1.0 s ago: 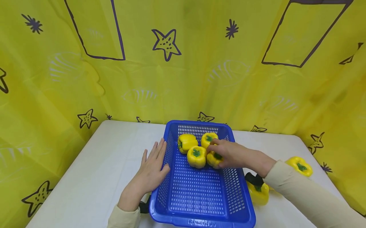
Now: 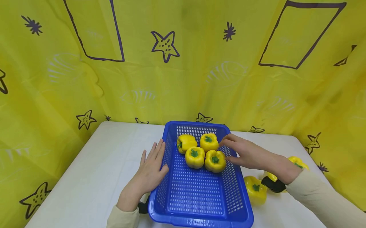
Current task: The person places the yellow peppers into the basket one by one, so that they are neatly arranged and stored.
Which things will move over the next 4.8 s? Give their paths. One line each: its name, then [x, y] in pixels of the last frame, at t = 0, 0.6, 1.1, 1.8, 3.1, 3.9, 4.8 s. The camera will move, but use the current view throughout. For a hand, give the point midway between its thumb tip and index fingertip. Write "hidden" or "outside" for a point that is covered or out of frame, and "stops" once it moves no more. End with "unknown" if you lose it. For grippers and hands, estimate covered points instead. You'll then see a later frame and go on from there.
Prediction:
yellow bell pepper: [298, 163] [298, 163] [298, 163] [298, 163] [290, 167] [289, 161] [276, 152]
right hand: [225, 154] [244, 151] [256, 151] [268, 152] [290, 168] [289, 162] [277, 151]

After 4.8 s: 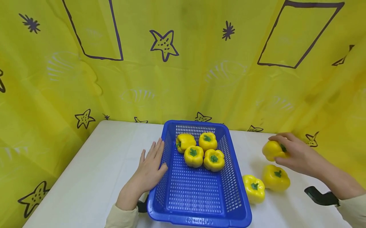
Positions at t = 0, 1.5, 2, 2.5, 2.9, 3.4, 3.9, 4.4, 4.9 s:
yellow bell pepper: [274, 151] [241, 145] [229, 146] [217, 156] [208, 160] [199, 171] [194, 175] stops
right hand: [275, 150] [241, 146] [229, 148] [217, 154] [207, 161] [197, 173] [192, 179] stops

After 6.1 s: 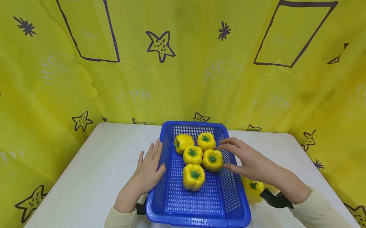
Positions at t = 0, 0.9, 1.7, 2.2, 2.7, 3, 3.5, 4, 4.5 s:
right hand: [224, 159] [250, 162] [269, 169] [271, 173] [271, 174] [271, 175] [271, 175] [269, 171] [269, 169]

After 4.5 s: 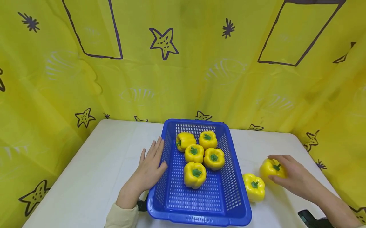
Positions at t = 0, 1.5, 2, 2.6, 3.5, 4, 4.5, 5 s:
yellow bell pepper: [273, 171] [260, 155] [248, 151] [232, 156] [222, 174] [218, 177] stops
right hand: [271, 168] [259, 153] [247, 151] [231, 158] [220, 176] [216, 180] [215, 179] [222, 178]

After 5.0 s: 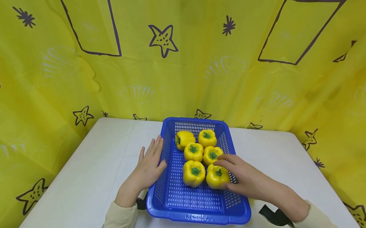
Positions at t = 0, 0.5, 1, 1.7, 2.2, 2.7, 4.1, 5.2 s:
yellow bell pepper: [253, 186] [253, 186] [253, 186] [253, 185] [253, 185] [254, 181] [256, 161] [229, 172]
right hand: [221, 176] [234, 172] [244, 173] [246, 187] [246, 186] [250, 180] [256, 160] [229, 171]

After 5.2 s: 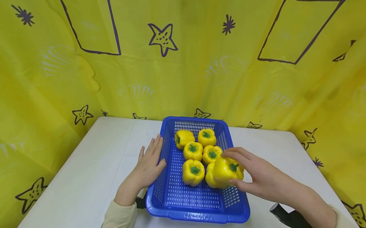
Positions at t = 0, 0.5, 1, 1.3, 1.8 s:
yellow bell pepper: [228, 171] [218, 177] [214, 183] [210, 189] [209, 194]
right hand: [228, 170] [217, 178] [212, 185] [208, 192] [206, 196]

